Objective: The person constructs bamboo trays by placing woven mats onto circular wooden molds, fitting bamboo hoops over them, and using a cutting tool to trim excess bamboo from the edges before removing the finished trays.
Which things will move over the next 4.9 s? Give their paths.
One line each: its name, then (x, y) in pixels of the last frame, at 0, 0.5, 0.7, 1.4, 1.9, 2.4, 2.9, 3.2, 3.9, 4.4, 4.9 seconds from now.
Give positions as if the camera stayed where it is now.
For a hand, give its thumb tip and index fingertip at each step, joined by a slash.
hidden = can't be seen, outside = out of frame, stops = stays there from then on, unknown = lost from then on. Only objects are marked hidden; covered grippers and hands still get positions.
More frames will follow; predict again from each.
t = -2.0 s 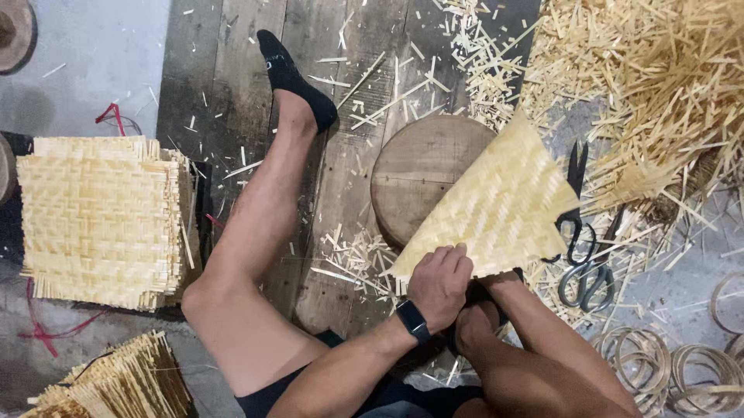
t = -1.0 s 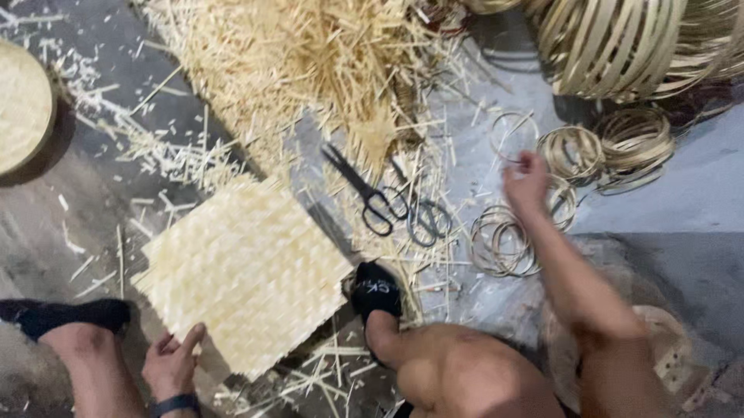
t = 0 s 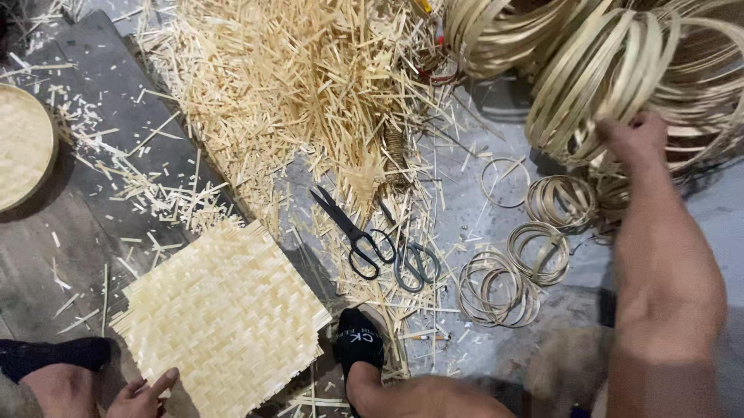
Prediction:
woven bamboo mat: (223, 319) (223, 320) (221, 324) (212, 326) (212, 329) (213, 331) (209, 329) (219, 329) stops
grey-handled scissors: (409, 252) (409, 252) (409, 252) (409, 252) (409, 252) (404, 257) (439, 323) (588, 345) (578, 216) (560, 217) (558, 210)
big tied bundle of bamboo hoops: (604, 70) (611, 110) (601, 131) (575, 149) stops
bunch of small bamboo rings: (498, 288) (498, 288) (498, 288) (466, 313) (507, 249) (487, 245) stops
left hand: (178, 366)/(147, 383) (185, 362)/(163, 376) (176, 367)/(152, 380) (161, 367)/(147, 380) (161, 375)/(149, 391) (163, 378)/(150, 392) (158, 369)/(143, 379) (180, 340)/(162, 349) unknown
right hand: (601, 123)/(618, 122) (719, 133)/(712, 137) (730, 177)/(706, 177) (436, 368)/(426, 333) (469, 253)/(482, 241) (406, 291)/(422, 270) (441, 343)/(445, 332) (538, 364)/(545, 345) (551, 241)/(553, 249) (545, 216)/(544, 226) (538, 205)/(537, 216)

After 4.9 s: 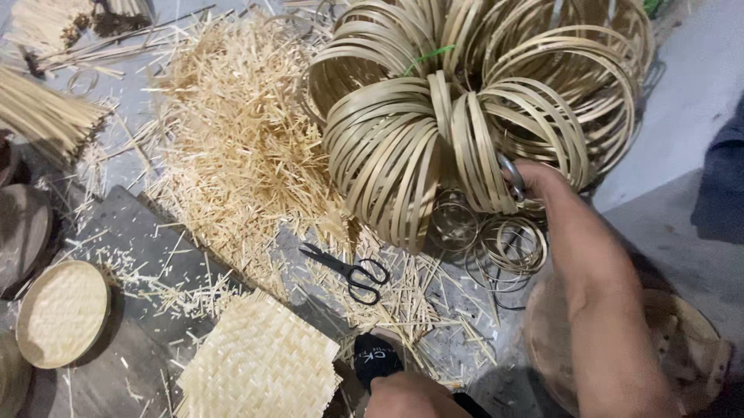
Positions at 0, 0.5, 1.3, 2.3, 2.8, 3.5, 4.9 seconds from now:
woven bamboo mat: (260, 362) (260, 362) (254, 361) (259, 357) (263, 360) (262, 358) outside
grey-handled scissors: (507, 172) (514, 173) (548, 229) (413, 303) stops
big tied bundle of bamboo hoops: (465, 102) (465, 102) (465, 102) (465, 102) (424, 118) (381, 165) (381, 165)
loose bunch of bamboo hoops: hidden hidden hidden hidden (368, 178) (532, 56) (467, 146)
left hand: (240, 384)/(228, 402) (232, 396)/(221, 414) (230, 406)/outside (230, 414)/outside (235, 415)/outside (232, 413)/outside outside/(151, 417)
right hand: (491, 175)/(497, 184) (502, 180)/(507, 185) (535, 253)/(545, 260) (363, 237)/(377, 226) (364, 217)/(367, 220) (545, 110)/(556, 85) (259, 355)/(266, 331)

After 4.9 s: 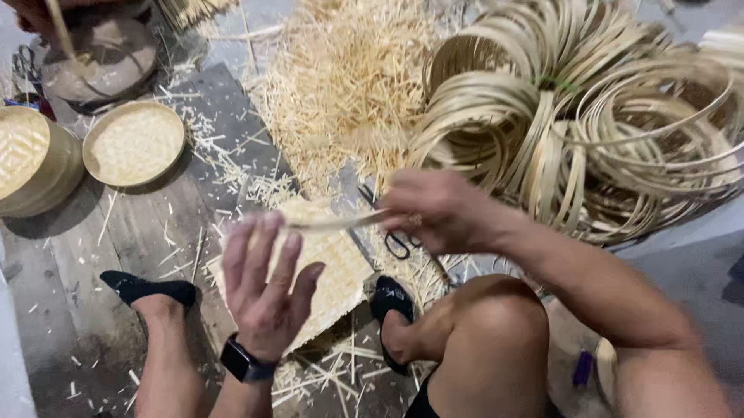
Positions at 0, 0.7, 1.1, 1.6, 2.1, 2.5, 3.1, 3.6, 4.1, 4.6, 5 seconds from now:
single bamboo hoop: (337, 222) (339, 338) (354, 327) (249, 197) (292, 246) (277, 229) (269, 237) (273, 209) (280, 229) (313, 258) (309, 251)
left hand: (309, 263)/(289, 237) (226, 249)/(254, 298) (228, 255)/(257, 296) (153, 264)/(174, 258) (164, 236)/(176, 260) (168, 239)/(185, 256) (144, 243)/(179, 251) (192, 274)/(212, 287) (211, 281)/(217, 272) (267, 298)/(256, 296) (264, 290)/(255, 287)
right hand: (387, 231)/(396, 216) (255, 288)/(282, 262) (254, 284)/(282, 262) (348, 143)/(325, 151) (327, 165)/(313, 162) (342, 150)/(334, 177) (327, 147)/(326, 179) (350, 141)/(349, 175) (343, 195)/(342, 186) (357, 231)/(360, 224) (356, 226)/(359, 222)

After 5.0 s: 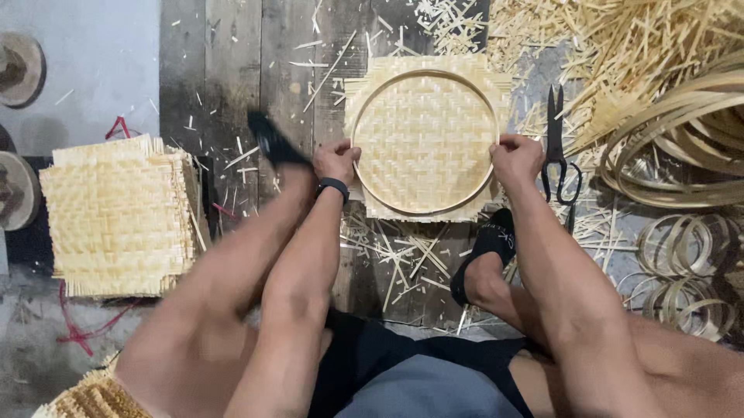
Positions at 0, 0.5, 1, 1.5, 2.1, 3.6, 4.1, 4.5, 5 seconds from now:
woven bamboo mat: (427, 137) (427, 137) (427, 137) (436, 155) (433, 148) (427, 185) (435, 148) (426, 155) (441, 168)
single bamboo hoop: (424, 142) (425, 145) (426, 155) (437, 163) (433, 146) (427, 185) (438, 150) (429, 156) (440, 172)
left hand: (357, 153)/(349, 144) (358, 157)/(352, 153) (356, 163)/(351, 158) (433, 94)/(432, 79) (432, 75)/(424, 86) (422, 96)/(415, 96) (379, 105)/(380, 127) (373, 112)/(380, 140) (382, 118)/(365, 126)
right hand: (494, 148)/(499, 144) (496, 151)/(504, 148) (495, 161)/(501, 157) (391, 232)/(396, 190) (448, 73)/(450, 72) (454, 87)/(471, 72) (389, 80)/(429, 94) (386, 91)/(423, 101) (470, 140)/(483, 127)

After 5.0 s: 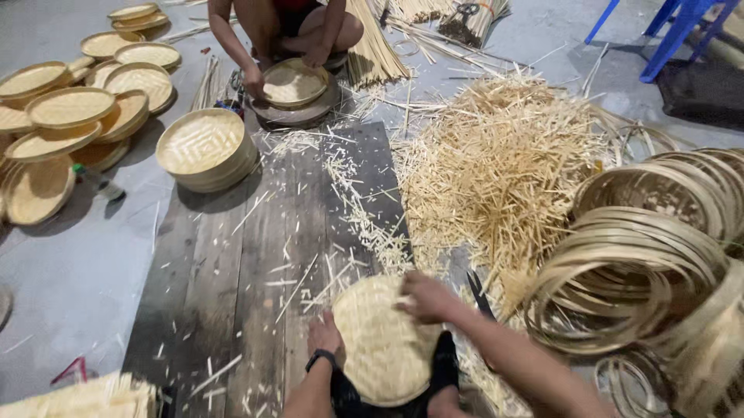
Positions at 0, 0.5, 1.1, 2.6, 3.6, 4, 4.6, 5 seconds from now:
woven bamboo mat: (386, 339) (384, 317) (385, 334) (399, 328) (404, 334) stops
round wooden mold: hidden (385, 326) (385, 340) (398, 330) (403, 335) stops
single bamboo hoop: (386, 343) (385, 324) (385, 338) (399, 328) (404, 334) stops
large black scissors: (481, 302) (481, 302) (481, 302) (468, 323) (442, 302) (444, 303) (444, 305) (460, 319)
left hand: (327, 308)/(314, 318) (339, 340)/(318, 329) (313, 330)/(325, 331) (442, 325)/(394, 299) (443, 343)/(399, 305) (441, 358)/(408, 307) (426, 369)/(419, 313) (439, 324)/(392, 319)
right hand: (398, 310)/(405, 298) (500, 330)/(508, 323) (446, 309)/(431, 311) (477, 344)/(491, 334) (455, 321)/(478, 317) (457, 323)/(474, 310) (455, 318)/(472, 319) (468, 338)/(489, 336)

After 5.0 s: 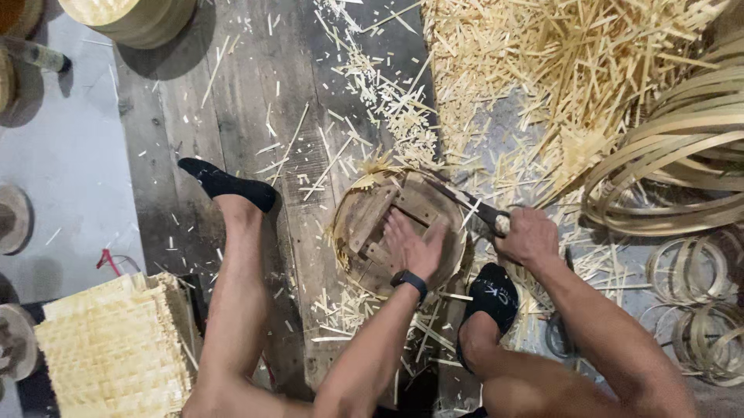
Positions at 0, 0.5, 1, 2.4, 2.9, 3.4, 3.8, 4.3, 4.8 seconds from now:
large black scissors: (479, 209) (462, 196) (460, 190) (460, 181) (449, 180) (445, 176) (444, 182) (449, 182) (444, 190)
left hand: (445, 220)/(392, 209) (442, 213)/(388, 211) (449, 237)/(397, 209) (420, 284)/(421, 231) (439, 223)/(387, 198) (433, 237)/(398, 199) (431, 261)/(418, 209) (418, 272)/(430, 225) (437, 244)/(396, 215)
right hand: (487, 230)/(517, 227) (475, 215)/(505, 218) (484, 207)/(502, 206) (484, 195)/(503, 194) (472, 194)/(492, 193) (472, 196)/(487, 182) (464, 201)/(490, 179) (469, 202)/(493, 184) (463, 207)/(488, 186)

